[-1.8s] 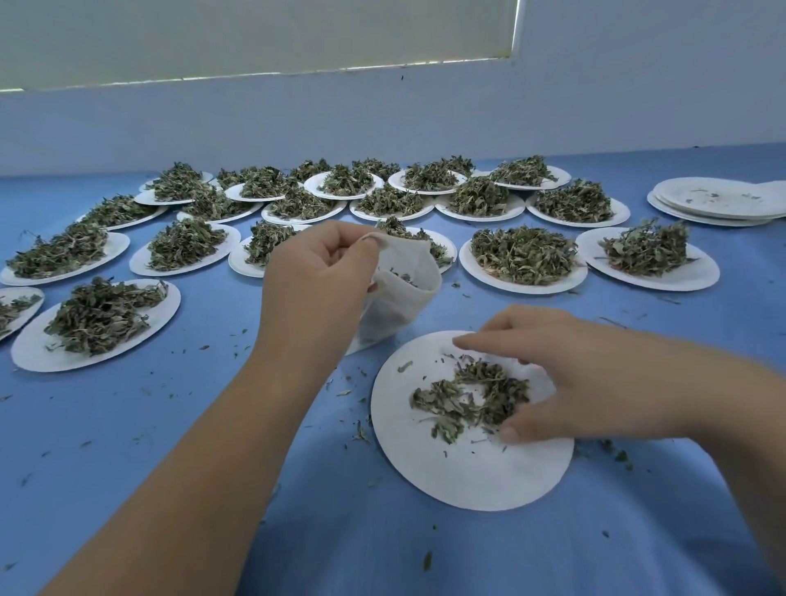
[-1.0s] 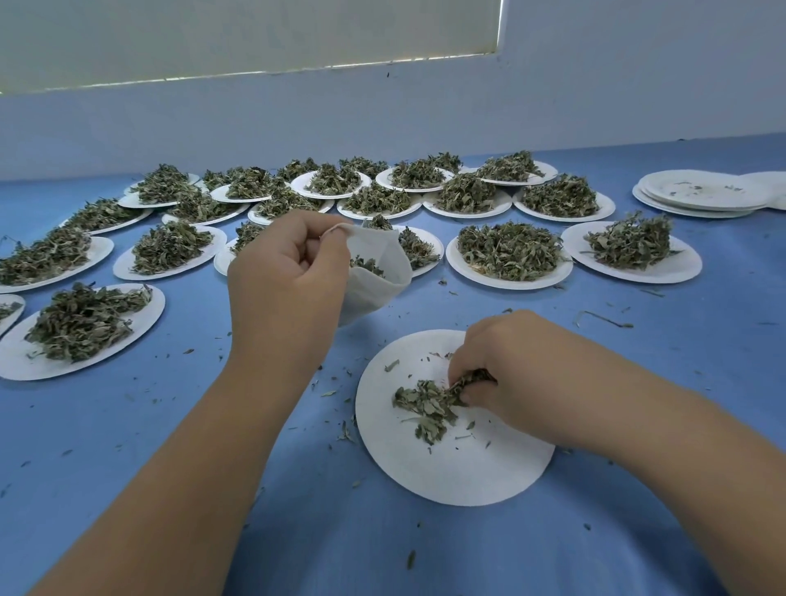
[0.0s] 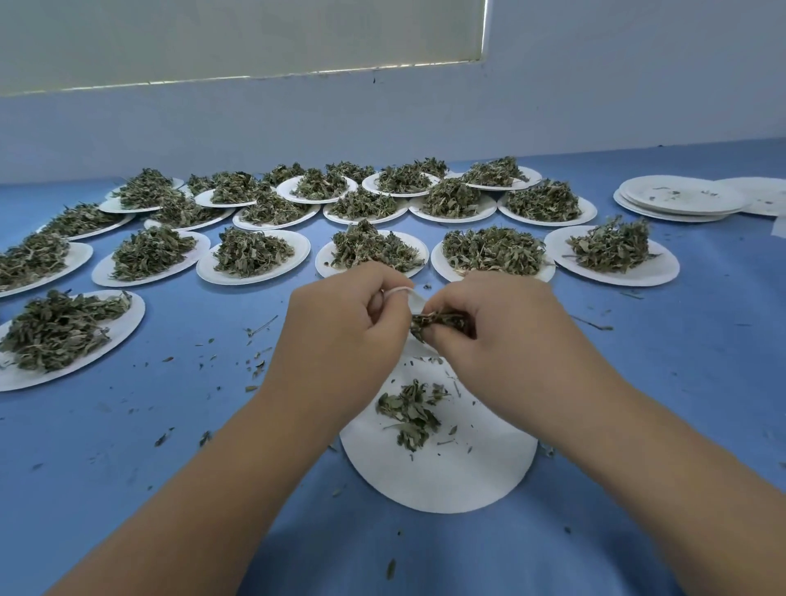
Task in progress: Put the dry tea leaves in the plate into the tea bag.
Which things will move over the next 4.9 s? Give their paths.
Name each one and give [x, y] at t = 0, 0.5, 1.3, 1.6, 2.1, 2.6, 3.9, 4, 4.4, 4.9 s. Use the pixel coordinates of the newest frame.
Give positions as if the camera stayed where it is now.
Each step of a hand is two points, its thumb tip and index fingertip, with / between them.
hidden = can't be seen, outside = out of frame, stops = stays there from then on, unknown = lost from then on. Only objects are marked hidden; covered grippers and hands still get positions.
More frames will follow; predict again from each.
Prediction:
white fabric tea bag: [415, 322] [422, 325] [418, 326] [417, 323] [414, 318] [411, 318] [373, 293] stops
clump of dry tea leaves: [411, 412] [411, 412] [411, 412] [411, 412] [411, 412] [411, 412] [411, 412] [409, 417] [425, 429] [426, 425]
left hand: [395, 291]/[416, 300] [403, 293]/[428, 301] [393, 283]/[418, 294] [392, 279]/[418, 287] [392, 276]/[415, 285] [388, 273]/[414, 283] [339, 242]/[363, 247] stops
right hand: [424, 320]/[416, 330] [408, 336]/[415, 305] [457, 322]/[393, 323] [451, 320]/[396, 320] [422, 317]/[429, 301] [411, 295]/[435, 320] [361, 454]/[351, 383] [369, 456]/[353, 397] [396, 465]/[353, 418] [416, 462]/[368, 396]

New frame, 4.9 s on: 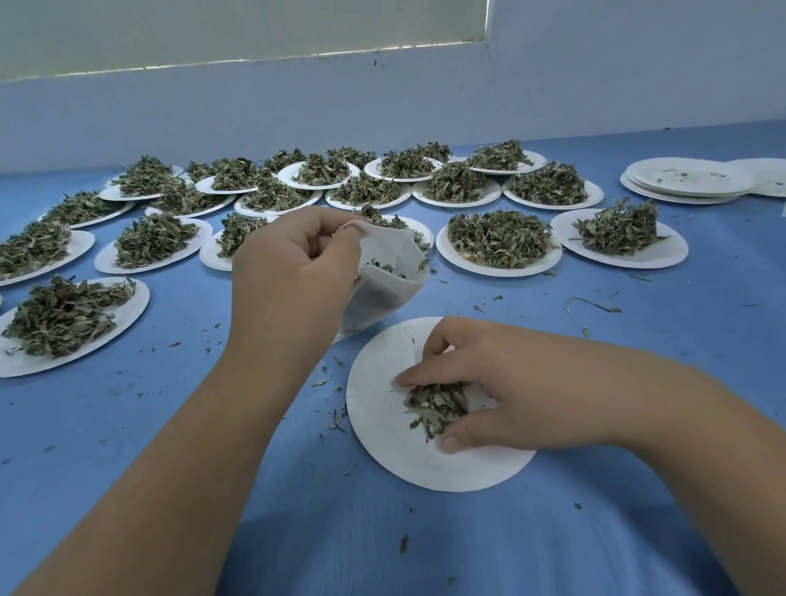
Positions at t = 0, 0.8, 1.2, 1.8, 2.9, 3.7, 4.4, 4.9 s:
white fabric tea bag: [383, 274] [389, 277] [414, 292] [433, 306] [406, 289] stops
clump of dry tea leaves: [436, 406] [436, 416] [455, 286] [441, 294] hidden hidden hidden hidden
left hand: [352, 223]/[376, 228] [358, 230]/[385, 233] [382, 250]/[410, 258] [413, 272]/[440, 281] [376, 246]/[401, 254] stops
right hand: [427, 441]/[378, 378] [439, 407]/[417, 423] [454, 306]/[448, 296] [429, 306]/[438, 286] [451, 402]/[450, 404] [441, 425]/[395, 409] [418, 419]/[400, 435] [426, 402]/[418, 417]

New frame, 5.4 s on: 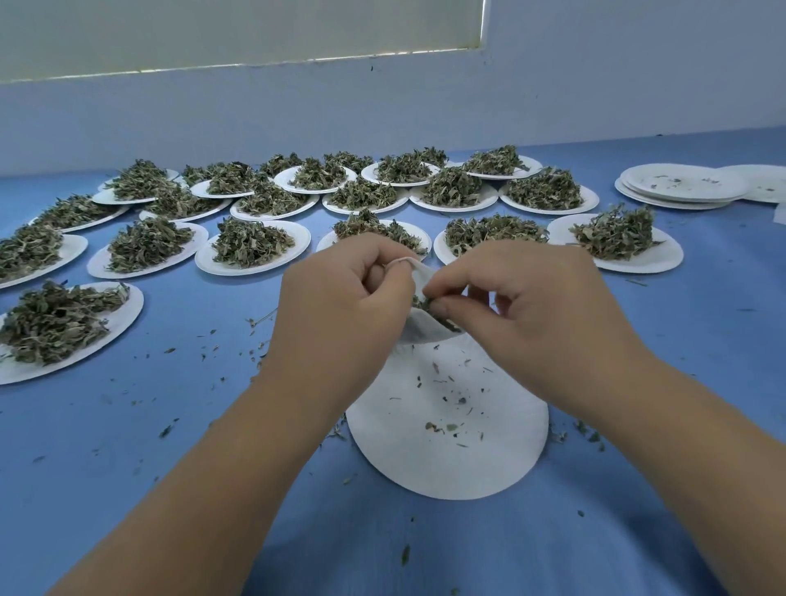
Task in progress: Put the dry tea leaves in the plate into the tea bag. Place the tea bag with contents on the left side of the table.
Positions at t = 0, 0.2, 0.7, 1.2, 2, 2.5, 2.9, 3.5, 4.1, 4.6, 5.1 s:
white fabric tea bag: [425, 310] [429, 310] [445, 309] [433, 304] [448, 306] [426, 301] [427, 290] [386, 273] outside outside outside
left hand: [400, 265]/[427, 274] [401, 267]/[429, 276] [411, 275]/[444, 284] [404, 265]/[431, 274] [419, 265]/[446, 276] [402, 254]/[431, 264] [412, 248]/[435, 252] [352, 234]/[383, 193] [9, 314]/[4, 275] outside outside
right hand: [436, 298]/[422, 297] [438, 290]/[424, 283] [430, 321]/[428, 287] [453, 283]/[445, 273] [409, 285]/[427, 290] [399, 319]/[360, 304] [384, 271]/[390, 280] [362, 311]/[357, 280] outside outside outside

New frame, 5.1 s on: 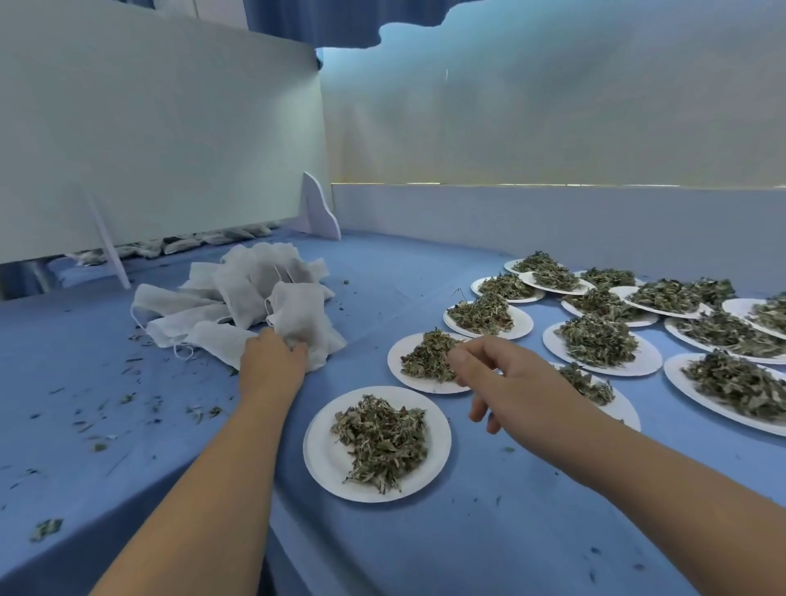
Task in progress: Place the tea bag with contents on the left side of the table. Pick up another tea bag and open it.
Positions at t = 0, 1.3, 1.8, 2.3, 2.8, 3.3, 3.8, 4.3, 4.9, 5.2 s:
left hand: [300, 343]/[277, 345] outside outside unknown

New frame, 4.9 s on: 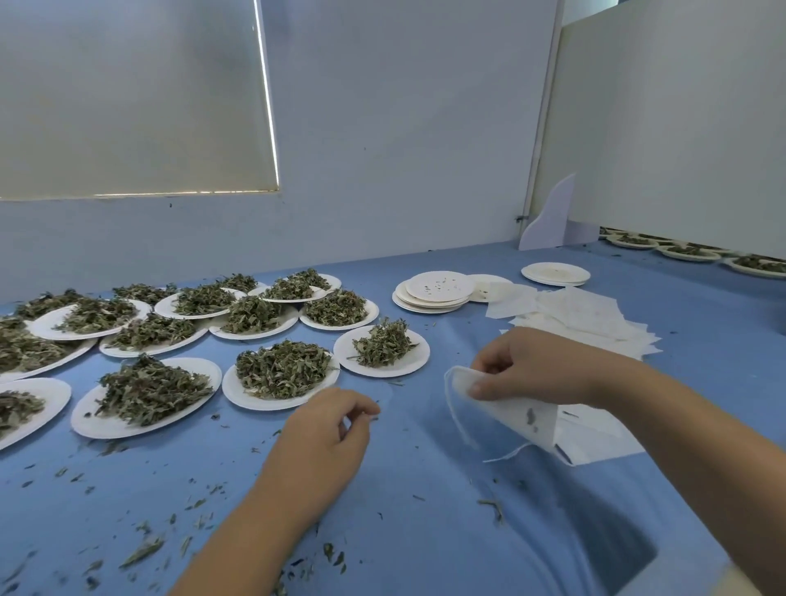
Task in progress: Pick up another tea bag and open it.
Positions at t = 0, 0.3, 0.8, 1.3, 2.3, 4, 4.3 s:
white fabric tea bag: [513, 412] [396, 439] [247, 422] outside outside outside outside
left hand: [364, 408]/[384, 404] [392, 419]/[389, 344] [247, 383]/[246, 417] outside outside outside outside
right hand: [462, 383]/[485, 395] [376, 411]/[383, 400] [309, 392]/[331, 400] [69, 472]/[64, 489] outside outside outside

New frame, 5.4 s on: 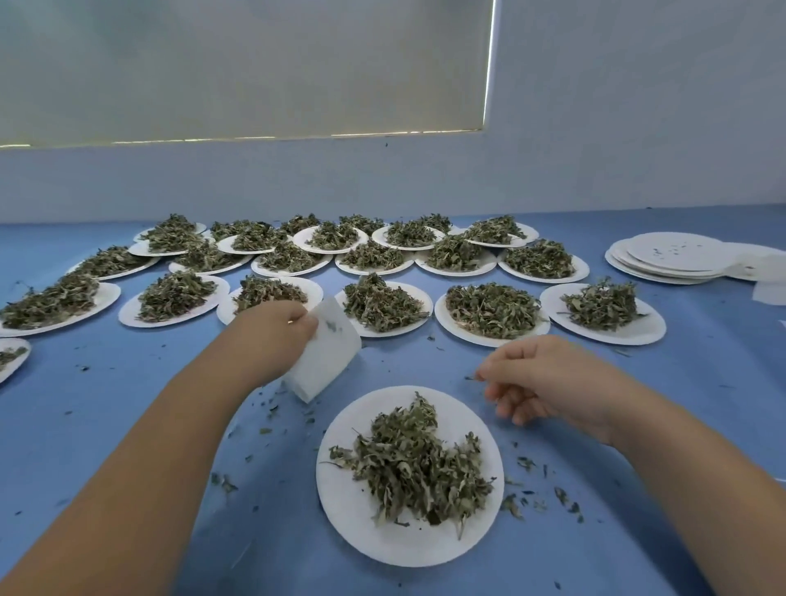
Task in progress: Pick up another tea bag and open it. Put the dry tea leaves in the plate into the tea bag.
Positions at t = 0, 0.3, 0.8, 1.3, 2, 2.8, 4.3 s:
white fabric tea bag: [322, 350] [336, 355] [345, 350] [345, 351] [367, 360] [362, 323] [354, 329]
left hand: [310, 312]/[306, 338] [327, 322]/[311, 348] [348, 342]/[322, 355] [364, 339]/[325, 352] [349, 347]/[340, 362] [355, 330]/[355, 356] [317, 316]/[306, 319]
right hand: [476, 372]/[476, 386] [435, 322]/[431, 322] [366, 322]/[361, 311] [362, 334]/[360, 306] [387, 349]/[360, 323] [361, 329]/[371, 349] [366, 357]/[353, 338]

